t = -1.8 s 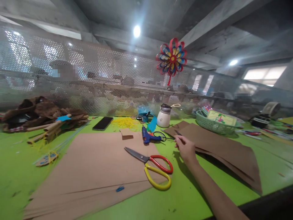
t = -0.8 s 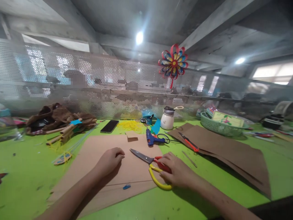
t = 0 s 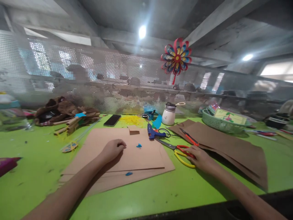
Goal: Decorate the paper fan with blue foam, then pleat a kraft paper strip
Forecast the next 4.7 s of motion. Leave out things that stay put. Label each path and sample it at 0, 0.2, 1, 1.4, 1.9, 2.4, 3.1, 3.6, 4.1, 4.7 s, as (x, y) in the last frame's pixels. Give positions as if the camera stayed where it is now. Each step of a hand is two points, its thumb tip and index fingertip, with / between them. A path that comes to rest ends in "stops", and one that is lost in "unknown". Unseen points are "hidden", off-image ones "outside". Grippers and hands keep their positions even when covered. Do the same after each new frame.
light kraft paper sheet: (128, 153) (128, 153) (128, 153) (128, 153) (128, 153) (128, 153) (128, 153) (128, 153) (128, 153) (130, 146)
right hand: (188, 156)/(182, 152) (190, 157)/(184, 152) (144, 148)/(142, 153) (131, 181)/(126, 186) (166, 204)/(161, 211) (168, 158)/(169, 163) (187, 176)/(194, 183) (189, 193)/(188, 198) (149, 173)/(144, 160) (154, 156)/(151, 160)

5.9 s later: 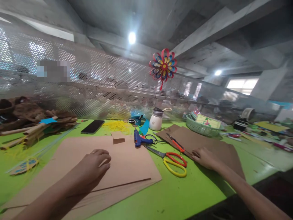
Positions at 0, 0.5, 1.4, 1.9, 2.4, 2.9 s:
dark kraft paper sheet: (208, 145) (208, 145) (201, 134) (203, 111) (88, 198) (92, 205)
right hand: (194, 156)/(195, 157) (189, 152)/(191, 152) (203, 128)/(204, 125) (223, 109)/(220, 109) (131, 207)/(130, 207) outside

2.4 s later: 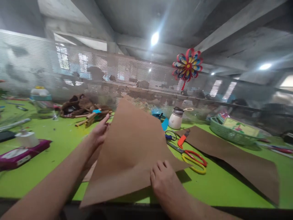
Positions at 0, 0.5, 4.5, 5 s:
dark kraft paper sheet: (135, 153) (136, 158) (154, 149) (160, 144)
right hand: (154, 177)/(153, 178) (153, 190)/(147, 185) (191, 150)/(189, 150) (199, 145)/(192, 148)

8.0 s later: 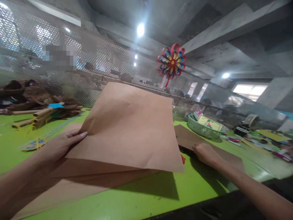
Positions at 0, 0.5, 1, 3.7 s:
dark kraft paper sheet: (132, 130) (135, 134) (139, 141) (116, 169)
dark kraft paper sheet: (213, 150) (209, 150) (198, 135) (194, 145)
left hand: (95, 134)/(96, 130) (97, 136)/(99, 132) (100, 136)/(103, 132) (78, 146)/(73, 136)
right hand: (198, 151)/(197, 155) (189, 142)/(195, 147) (198, 128)/(199, 131) (174, 167)/(163, 159)

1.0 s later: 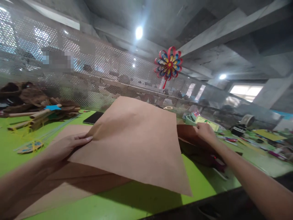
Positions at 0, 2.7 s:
dark kraft paper sheet: (136, 142) (114, 170)
dark kraft paper sheet: (195, 136) (192, 145)
left hand: (98, 137)/(100, 133) (76, 147)/(71, 137)
right hand: (195, 128)/(196, 132) (171, 167)/(160, 160)

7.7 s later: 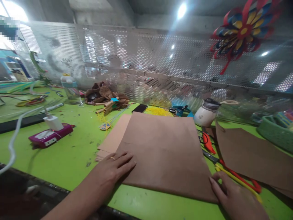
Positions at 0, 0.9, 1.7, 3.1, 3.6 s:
left hand: (120, 171)/(137, 163) (133, 181)/(140, 169) (141, 181)/(142, 168) (155, 197)/(162, 180) outside/(164, 190)
right hand: (212, 182)/(213, 186) (212, 181)/(214, 185) (212, 176)/(212, 181) outside/(158, 190) outside/(159, 189)

